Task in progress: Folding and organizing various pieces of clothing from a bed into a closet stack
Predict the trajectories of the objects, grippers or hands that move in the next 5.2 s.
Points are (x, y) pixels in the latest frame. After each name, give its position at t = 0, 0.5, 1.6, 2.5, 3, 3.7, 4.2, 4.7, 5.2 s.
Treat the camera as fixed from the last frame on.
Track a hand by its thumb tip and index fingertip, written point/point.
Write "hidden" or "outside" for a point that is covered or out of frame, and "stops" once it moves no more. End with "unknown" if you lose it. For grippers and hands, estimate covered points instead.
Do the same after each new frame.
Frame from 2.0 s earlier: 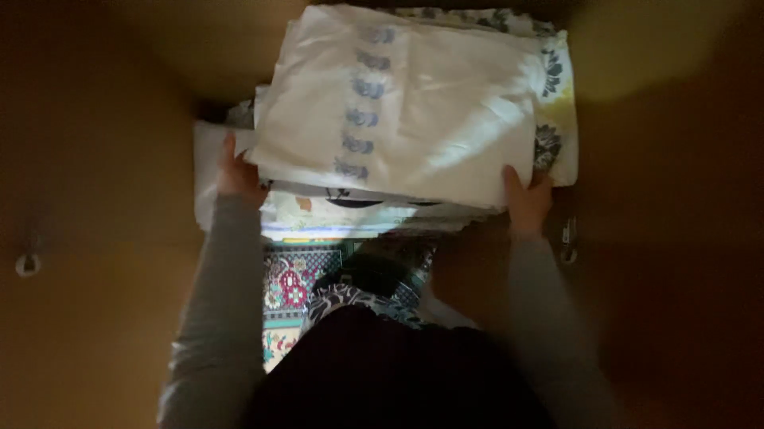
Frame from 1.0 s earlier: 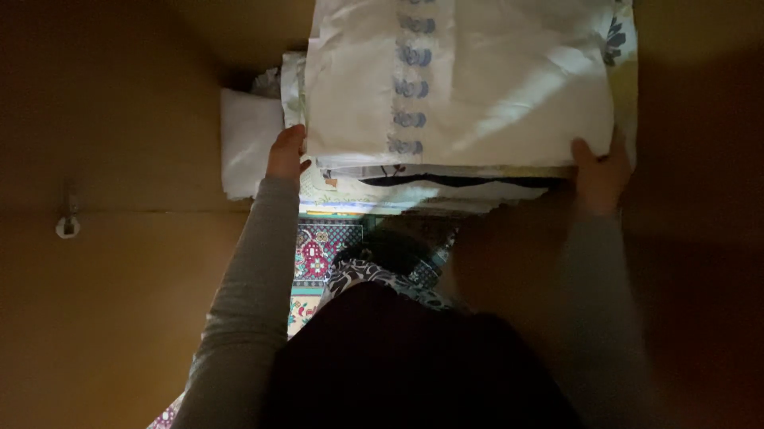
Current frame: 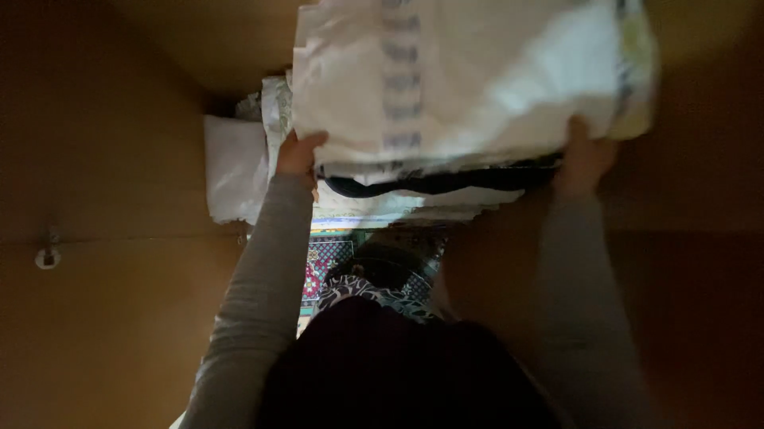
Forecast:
white cloth with blue motif stripe: (454, 72) (435, 77) (427, 95) stops
yellow and grey floral cloth: (633, 77) (587, 72) hidden hidden hidden hidden hidden hidden hidden
left hand: (334, 125)/(311, 118) (326, 119)/(294, 89) (352, 158)/(340, 117) (356, 343)/(384, 322) outside outside outside outside outside
right hand: (575, 97)/(593, 107) (528, 102)/(535, 90) (538, 167)/(549, 173) outside outside outside outside outside outside

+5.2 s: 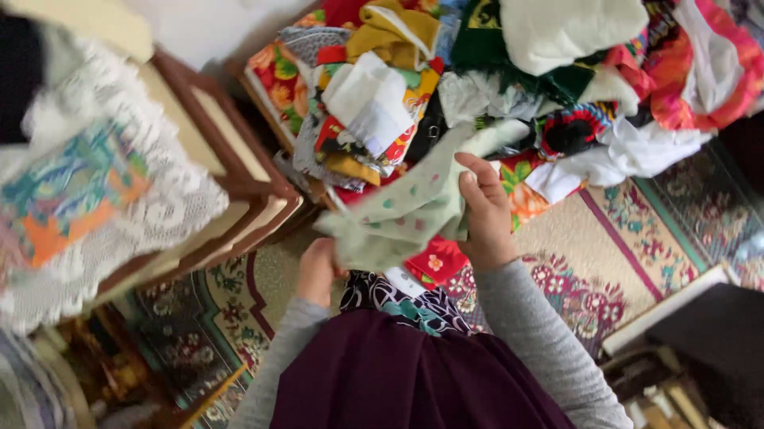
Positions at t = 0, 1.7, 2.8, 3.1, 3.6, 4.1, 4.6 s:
cream cloth with pink and green dots: (406, 205) outside outside outside outside outside outside
left hand: (330, 234)/(335, 227) outside outside outside outside outside outside
right hand: (460, 179)/(459, 161) outside outside outside outside outside outside

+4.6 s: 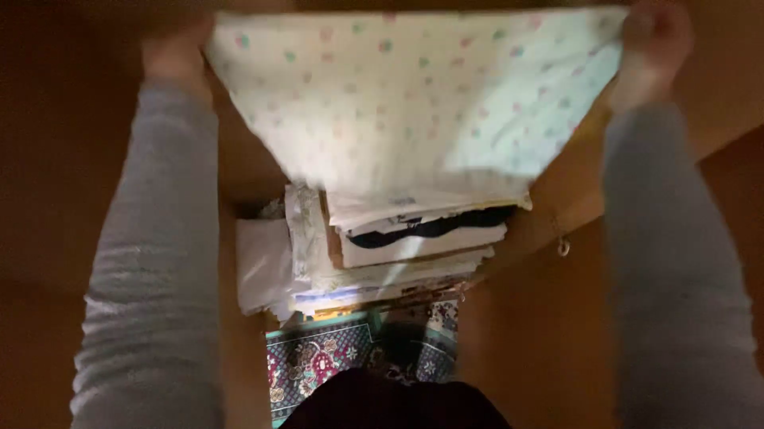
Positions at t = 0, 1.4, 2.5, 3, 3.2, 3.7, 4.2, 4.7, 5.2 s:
cream cloth with pink and green dots: (418, 101) (432, 135) (428, 178) stops
left hand: (216, 17)/(192, 7) (362, 198)/(362, 177) (347, 330)/(341, 298) outside outside outside outside outside outside
right hand: (643, 19)/(642, 11) (497, 160)/(504, 154) outside outside outside outside outside outside outside

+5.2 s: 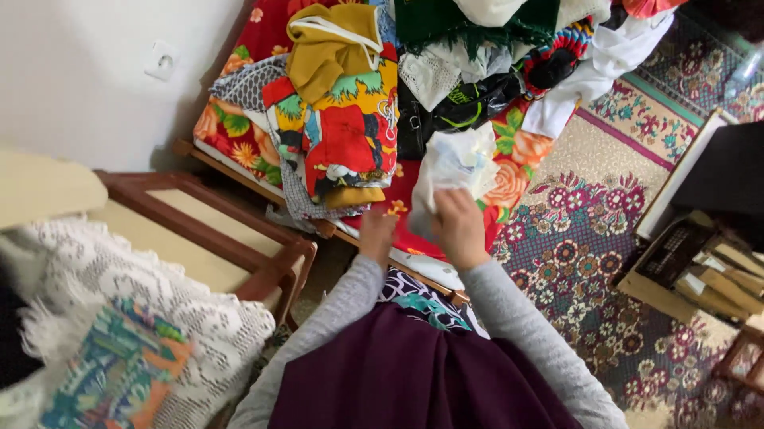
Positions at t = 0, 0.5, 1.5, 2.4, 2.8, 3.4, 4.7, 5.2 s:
white cloth with lavender blocks: (444, 185) (450, 340) outside outside outside outside outside hidden
left hand: (401, 221)/(386, 213) (374, 277)/(371, 270) outside outside outside outside outside outside
right hand: (438, 206)/(432, 202) (507, 322)/(494, 314) outside outside outside outside outside outside

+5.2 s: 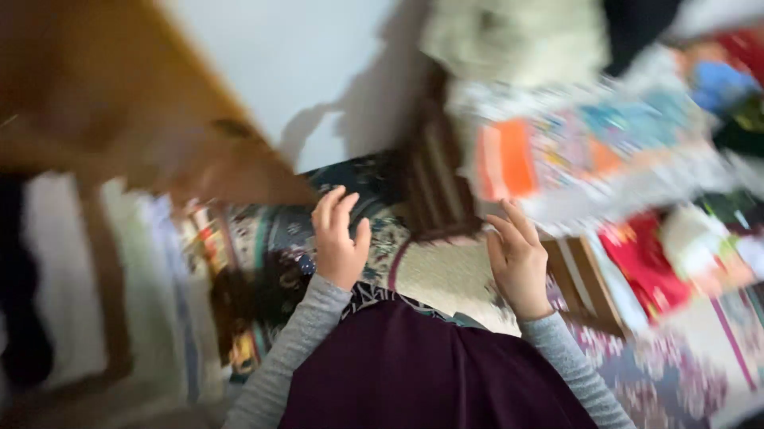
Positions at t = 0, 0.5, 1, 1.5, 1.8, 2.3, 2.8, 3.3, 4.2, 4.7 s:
red and yellow cartoon cloth: (658, 154) (658, 154) (658, 154) (658, 154) (659, 156) (633, 132) (589, 141) stops
white cloth with green dots: hidden hidden hidden hidden hidden (652, 178) (667, 171) outside outside outside
bundle of yellow floral and green dotted cloths: hidden hidden hidden hidden hidden (671, 170) (674, 169) outside outside outside
left hand: (363, 218)/(356, 195) (592, 286)/(613, 269) (657, 243)/(661, 235) (634, 165)/(628, 172) (681, 145)/(672, 149) (637, 136)/(624, 139) (653, 179)/(634, 173) outside outside outside
right hand: (492, 233)/(489, 218) (671, 366)/(678, 355) outside outside outside outside outside outside outside outside

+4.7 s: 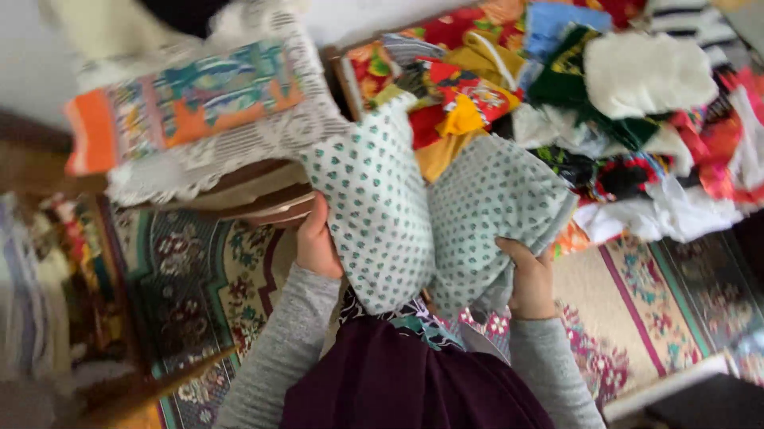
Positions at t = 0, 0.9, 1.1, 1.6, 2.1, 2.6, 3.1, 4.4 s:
white cloth with green dots: (376, 209) (24, 312) outside outside outside outside outside outside
bundle of yellow floral and green dotted cloths: (495, 220) (237, 14) (207, 68) (207, 68) (207, 68) hidden hidden hidden
left hand: (312, 193)/(343, 173) (59, 307)/(45, 284) (25, 305)/(4, 297) outside outside outside outside outside
right hand: (502, 246)/(522, 223) (164, 89)/(149, 76) (67, 245)/(39, 217) outside outside outside outside outside

